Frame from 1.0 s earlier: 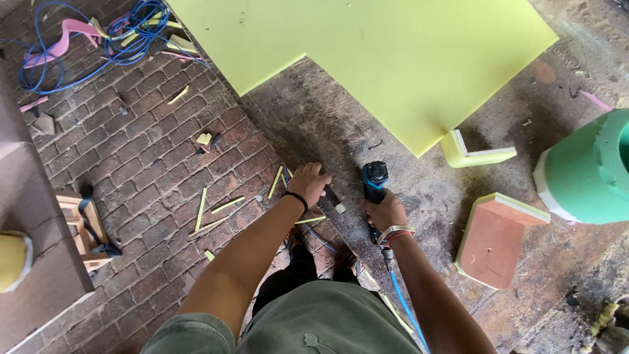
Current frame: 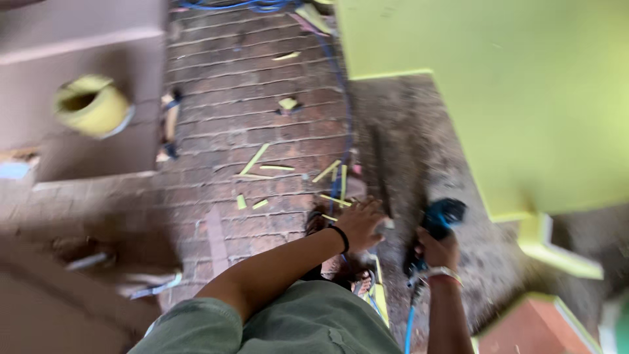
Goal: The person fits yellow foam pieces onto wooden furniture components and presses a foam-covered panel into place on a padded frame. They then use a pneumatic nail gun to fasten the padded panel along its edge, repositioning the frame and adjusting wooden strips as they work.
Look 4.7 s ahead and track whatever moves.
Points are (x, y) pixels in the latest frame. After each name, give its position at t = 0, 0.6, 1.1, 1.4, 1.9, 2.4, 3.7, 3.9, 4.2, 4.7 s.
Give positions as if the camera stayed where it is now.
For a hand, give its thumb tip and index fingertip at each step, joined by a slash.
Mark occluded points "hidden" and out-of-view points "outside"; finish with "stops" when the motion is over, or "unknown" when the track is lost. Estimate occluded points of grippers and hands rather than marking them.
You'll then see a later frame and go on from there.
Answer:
blue pneumatic nail gun: (435, 228) (359, 206) (239, 175) (193, 146) (147, 123) (146, 135) (237, 141) (278, 165) (306, 212) (337, 289)
yellow foam-covered cylinder: (93, 106) (93, 106) (93, 106) (93, 106) (93, 106) (87, 90) (29, 90) (29, 90) (29, 90) hidden
left hand: (382, 238)/(384, 215) (296, 206)/(298, 196) (177, 219)/(180, 214) (152, 199)/(152, 194) (99, 133)/(79, 114) (93, 119)/(85, 110) (161, 130)/(166, 129) (200, 136)/(205, 136) (241, 149)/(245, 149) (320, 183)/(323, 189)
right hand: (419, 229)/(423, 232) (346, 211)/(353, 214) (235, 182)/(243, 186) (192, 159)/(202, 158) (157, 134)/(160, 126) (153, 144)/(161, 135) (229, 144)/(237, 149) (269, 167)/(272, 173) (298, 208)/(300, 214) (328, 279)/(327, 286)

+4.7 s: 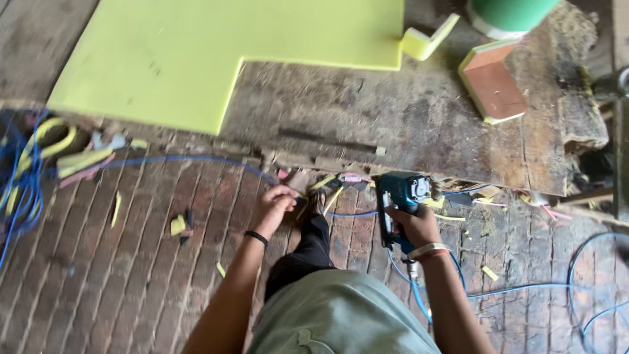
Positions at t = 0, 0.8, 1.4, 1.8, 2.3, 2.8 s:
blue pneumatic nail gun: (401, 203) (429, 155) (483, 181) (499, 167) stops
brown L-shaped wooden panel with foam backing: (493, 82) (493, 82) (493, 82) (508, 89) (434, 55) (332, 88)
left hand: (289, 196)/(295, 195) (357, 136)/(360, 135) (383, 133)/(384, 132) (459, 98)/(450, 70) (361, 68)/(355, 62) (276, 100)/(272, 97)
right hand: (389, 210)/(394, 214) (415, 171)/(421, 150) (477, 199)/(478, 181) (466, 160)/(465, 154) (374, 172)/(370, 167) (360, 170)/(357, 158)

